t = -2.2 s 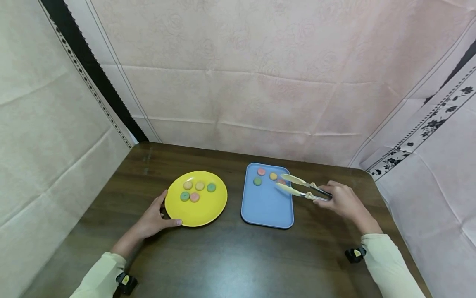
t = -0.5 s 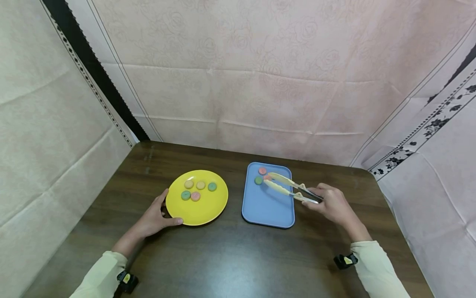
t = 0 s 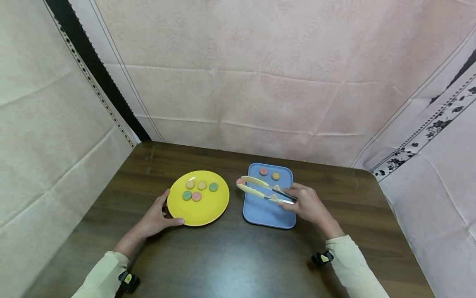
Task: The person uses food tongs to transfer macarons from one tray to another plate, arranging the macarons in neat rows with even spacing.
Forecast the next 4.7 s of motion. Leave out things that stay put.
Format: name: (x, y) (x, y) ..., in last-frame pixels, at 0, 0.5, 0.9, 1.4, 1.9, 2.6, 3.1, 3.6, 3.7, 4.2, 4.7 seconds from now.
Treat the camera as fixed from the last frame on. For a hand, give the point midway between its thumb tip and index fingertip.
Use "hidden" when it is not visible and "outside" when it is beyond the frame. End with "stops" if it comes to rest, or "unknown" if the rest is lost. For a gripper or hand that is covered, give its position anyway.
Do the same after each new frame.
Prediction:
cream-tipped metal food tongs: (270, 192) (244, 195) (239, 200) (243, 199) (267, 191) (286, 188) (283, 188) (284, 188) (284, 189) (277, 187) (248, 189)
pink macaron: (241, 182) (216, 188) (212, 195) stops
green macaron: (259, 181) (259, 181) (259, 181) (259, 181) (259, 181) (259, 181) (259, 181) (260, 179) (260, 180) (251, 177) (219, 180)
right hand: (278, 198) (254, 200) (248, 205) (251, 204) (274, 198) (294, 195) (291, 196) (292, 195) (292, 195) (285, 194) (256, 194)

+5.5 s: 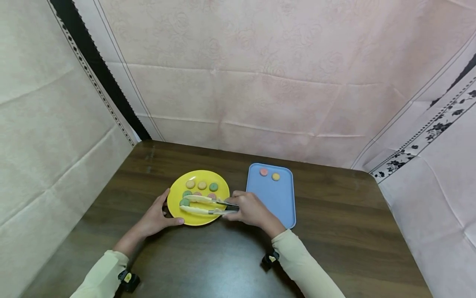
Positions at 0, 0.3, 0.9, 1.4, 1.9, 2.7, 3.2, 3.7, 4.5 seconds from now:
cream-tipped metal food tongs: (213, 206) (212, 208) (230, 198) (281, 185) (302, 183) (300, 186) (301, 186) (297, 184) (252, 194)
yellow macaron: (276, 176) (276, 176) (276, 176) (276, 176) (276, 176) (276, 176) (276, 176) (270, 172) (222, 185)
right hand: (222, 210) (220, 212) (239, 203) (289, 192) (308, 191) (307, 192) (307, 193) (303, 192) (260, 199)

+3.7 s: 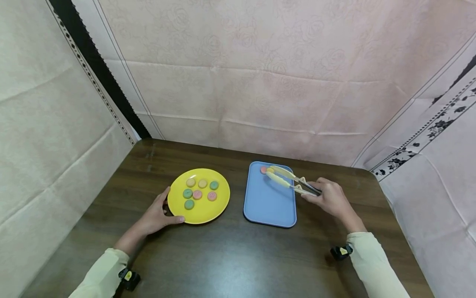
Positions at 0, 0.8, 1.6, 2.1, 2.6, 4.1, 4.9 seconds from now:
cream-tipped metal food tongs: (297, 182) (252, 192) (229, 206) (233, 203) (263, 186) (288, 178) (282, 179)
yellow macaron: (270, 171) (222, 183) (201, 202) stops
pink macaron: (264, 170) (264, 170) (264, 170) (264, 170) (264, 170) (265, 170) (254, 166)
right hand: (303, 190) (260, 198) (238, 210) (241, 208) (271, 191) (295, 184) (290, 186)

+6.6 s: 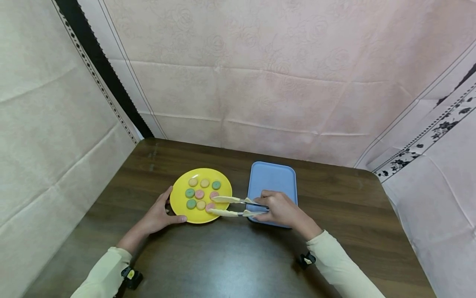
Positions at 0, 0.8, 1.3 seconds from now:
cream-tipped metal food tongs: (242, 207) (302, 202) (339, 199)
right hand: (251, 211) (305, 211) (342, 208)

